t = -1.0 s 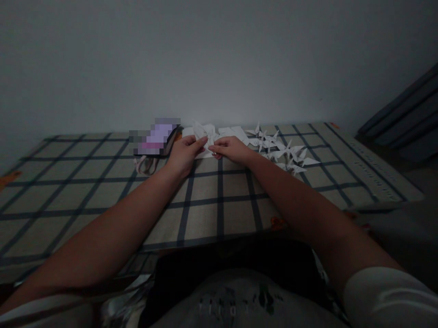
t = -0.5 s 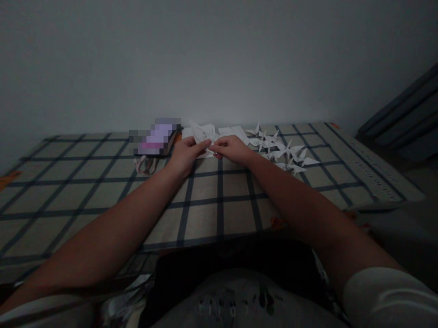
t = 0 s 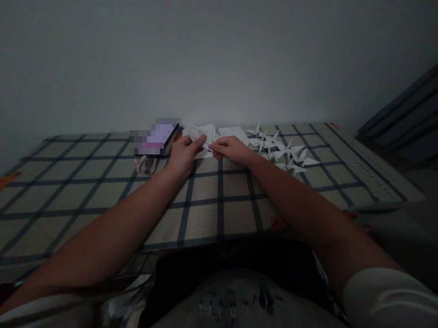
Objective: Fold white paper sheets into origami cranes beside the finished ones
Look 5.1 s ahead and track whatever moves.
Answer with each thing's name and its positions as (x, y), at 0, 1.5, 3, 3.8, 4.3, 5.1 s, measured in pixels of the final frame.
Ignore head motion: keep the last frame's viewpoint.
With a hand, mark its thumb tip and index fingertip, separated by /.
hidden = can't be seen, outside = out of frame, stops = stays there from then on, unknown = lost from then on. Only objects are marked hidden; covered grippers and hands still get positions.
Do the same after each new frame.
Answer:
partly folded white paper crane: (203, 138) (206, 143) (215, 146) (214, 144) stops
right hand: (208, 147)/(214, 156) (210, 146)/(216, 152) (209, 150)/(210, 147) (211, 142)/(213, 145) (212, 140)/(213, 141) (209, 142)/(214, 137)

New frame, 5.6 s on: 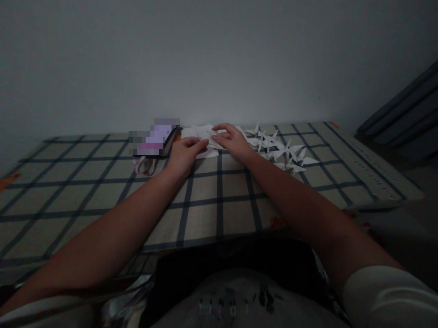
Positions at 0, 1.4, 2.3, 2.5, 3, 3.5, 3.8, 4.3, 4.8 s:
right hand: (211, 138)/(212, 133) (207, 145)/(213, 152) (208, 144)/(216, 150) (210, 136)/(214, 142) (209, 139)/(216, 144) (207, 144)/(215, 151) (207, 144)/(217, 151) (206, 146)/(213, 153) (205, 146)/(214, 154)

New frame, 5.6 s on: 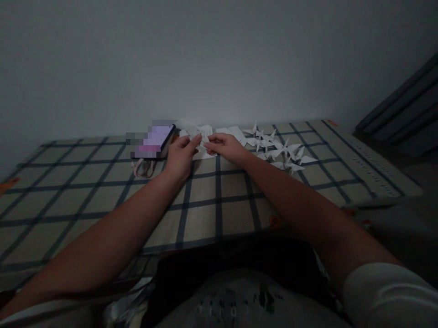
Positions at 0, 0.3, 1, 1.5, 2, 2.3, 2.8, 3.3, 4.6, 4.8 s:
partly folded white paper crane: (198, 138) (205, 137) (202, 143) (204, 144) (207, 144) (208, 145) (207, 143) (206, 140) stops
left hand: (201, 136)/(200, 141) (205, 138)/(201, 139) (201, 136)/(202, 138) (204, 140)/(206, 140) (208, 145)/(206, 136) (210, 148)/(208, 137) (211, 149)/(208, 136) (208, 147)/(200, 129) (208, 144)/(194, 126) (207, 142)/(192, 125)
right hand: (204, 146)/(206, 144) (210, 139)/(215, 141) (211, 144)/(204, 141) (208, 152)/(204, 149) (209, 147)/(209, 147) (211, 146)/(212, 147) (211, 145)/(211, 141) (209, 139)/(213, 132) (207, 147)/(208, 152) (205, 149)/(209, 154)

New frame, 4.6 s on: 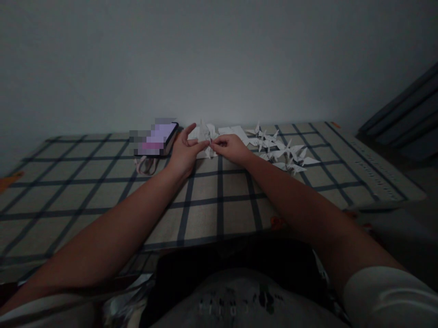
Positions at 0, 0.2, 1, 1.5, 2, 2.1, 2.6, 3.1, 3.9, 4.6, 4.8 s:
partly folded white paper crane: (207, 138) (205, 137) (205, 141) (205, 144) (210, 146) (210, 146) (208, 144) (213, 146) (214, 146) (213, 143) (213, 143)
left hand: (210, 143)/(196, 125) (209, 141)/(194, 124) (205, 138)/(198, 130) (207, 140)/(202, 138) (210, 143)/(206, 140) (210, 143)/(206, 141) (205, 134)/(205, 136) (211, 140)/(205, 145) (208, 141)/(203, 145) (211, 144)/(210, 142) (211, 144)/(209, 142)
right hand: (209, 146)/(210, 150) (207, 148)/(211, 153) (215, 146)/(218, 148) (208, 145)/(208, 142) (210, 143)/(211, 144) (211, 144)/(212, 146) (211, 142)/(213, 145) (213, 141)/(213, 142) (209, 149)/(210, 148) (211, 144)/(211, 145) (212, 143)/(213, 144)

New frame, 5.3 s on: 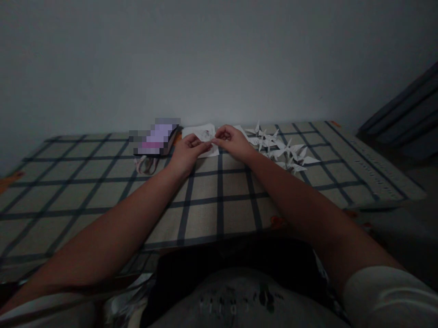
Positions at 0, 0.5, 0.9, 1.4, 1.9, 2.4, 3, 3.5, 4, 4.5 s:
partly folded white paper crane: (211, 139) (208, 139) (207, 138) (207, 138) (207, 137) (208, 135) (211, 136) (216, 138) (219, 134) (219, 134)
left hand: (214, 145)/(209, 136) (211, 144)/(199, 125) (210, 144)/(196, 124) (209, 143)/(195, 125) (211, 143)/(196, 125) (215, 149)/(204, 130) (215, 151)/(206, 131) (216, 150)/(214, 144) (215, 145)/(216, 148) (218, 147)/(216, 151)
right hand: (211, 142)/(216, 138) (211, 145)/(215, 138) (212, 147)/(215, 139) (211, 147)/(213, 141) (211, 145)/(214, 138) (213, 141)/(217, 134) (212, 136)/(216, 130) (213, 138)/(219, 140) (214, 132)/(223, 136) (213, 134)/(223, 136)

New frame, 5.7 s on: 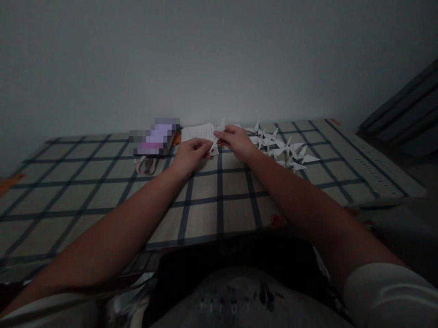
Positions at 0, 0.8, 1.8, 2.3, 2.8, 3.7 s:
partly folded white paper crane: (218, 137) (215, 139) (215, 141) (214, 141) (209, 142) (209, 141)
left hand: (214, 143)/(212, 148) (215, 146)/(211, 150) (215, 144)/(212, 151) (211, 143)/(208, 149) (209, 140)/(206, 143) (213, 143)/(203, 149)
right hand: (211, 132)/(218, 135) (210, 136)/(217, 140) (211, 130)/(215, 139) (208, 139)/(216, 147) (207, 145)/(213, 149) (206, 141)/(213, 147)

